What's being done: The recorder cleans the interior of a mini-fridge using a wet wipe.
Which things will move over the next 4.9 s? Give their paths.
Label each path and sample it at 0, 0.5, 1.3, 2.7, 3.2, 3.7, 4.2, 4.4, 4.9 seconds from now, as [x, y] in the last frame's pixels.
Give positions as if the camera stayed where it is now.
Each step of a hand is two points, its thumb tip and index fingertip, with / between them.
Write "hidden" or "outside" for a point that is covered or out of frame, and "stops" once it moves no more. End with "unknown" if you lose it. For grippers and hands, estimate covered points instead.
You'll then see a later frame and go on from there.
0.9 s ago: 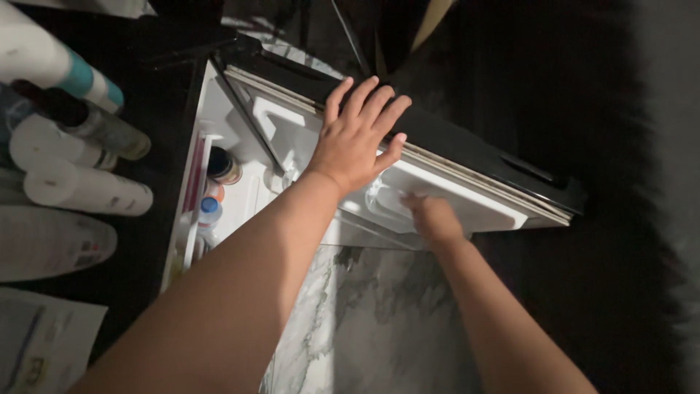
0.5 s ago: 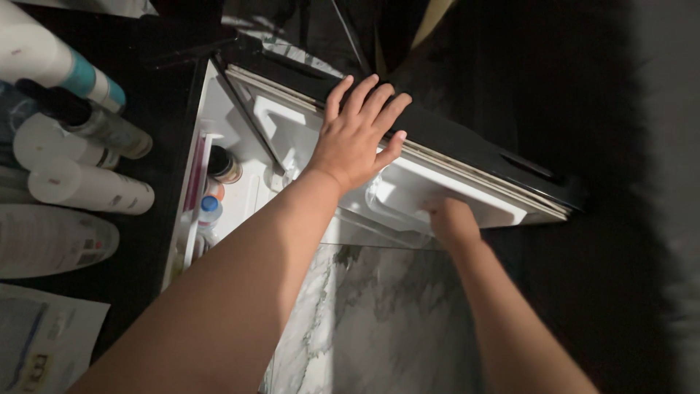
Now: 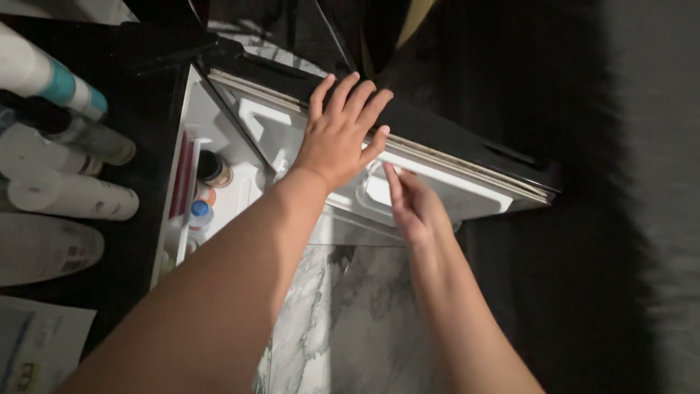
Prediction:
white wet wipe: [397, 171] [429, 182] hidden [440, 228] [419, 215] [400, 202] [391, 201] [412, 212] [413, 250]
right hand: [406, 172]/[405, 167] [432, 184]/[431, 182] [435, 207]/[426, 182] [450, 215]/[444, 202] [437, 210]/[433, 202] [403, 200]/[395, 195] [385, 204]/[390, 196] [409, 208]/[413, 202] [418, 259]/[422, 257]

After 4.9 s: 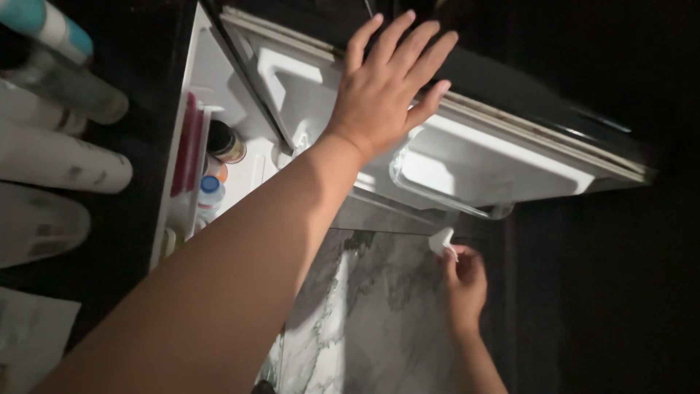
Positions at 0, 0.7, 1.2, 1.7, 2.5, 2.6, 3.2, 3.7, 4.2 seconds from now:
white wet wipe: [442, 242] [435, 209] hidden hidden hidden hidden hidden hidden hidden
left hand: [443, 82]/[450, 33] [369, 80]/[377, 39] [374, 84]/[385, 52] [371, 86]/[375, 50] [384, 88]/[386, 49] [385, 87]/[389, 49] [382, 85]/[391, 48] [382, 92]/[387, 54] [377, 86]/[378, 51]
right hand: [448, 253]/[451, 251] [443, 201]/[454, 196] [419, 188]/[423, 181] [421, 170]/[430, 172] [391, 170]/[398, 177] [386, 173]/[396, 179] [387, 154]/[399, 151] [404, 175]/[413, 171] [421, 178]/[426, 170]

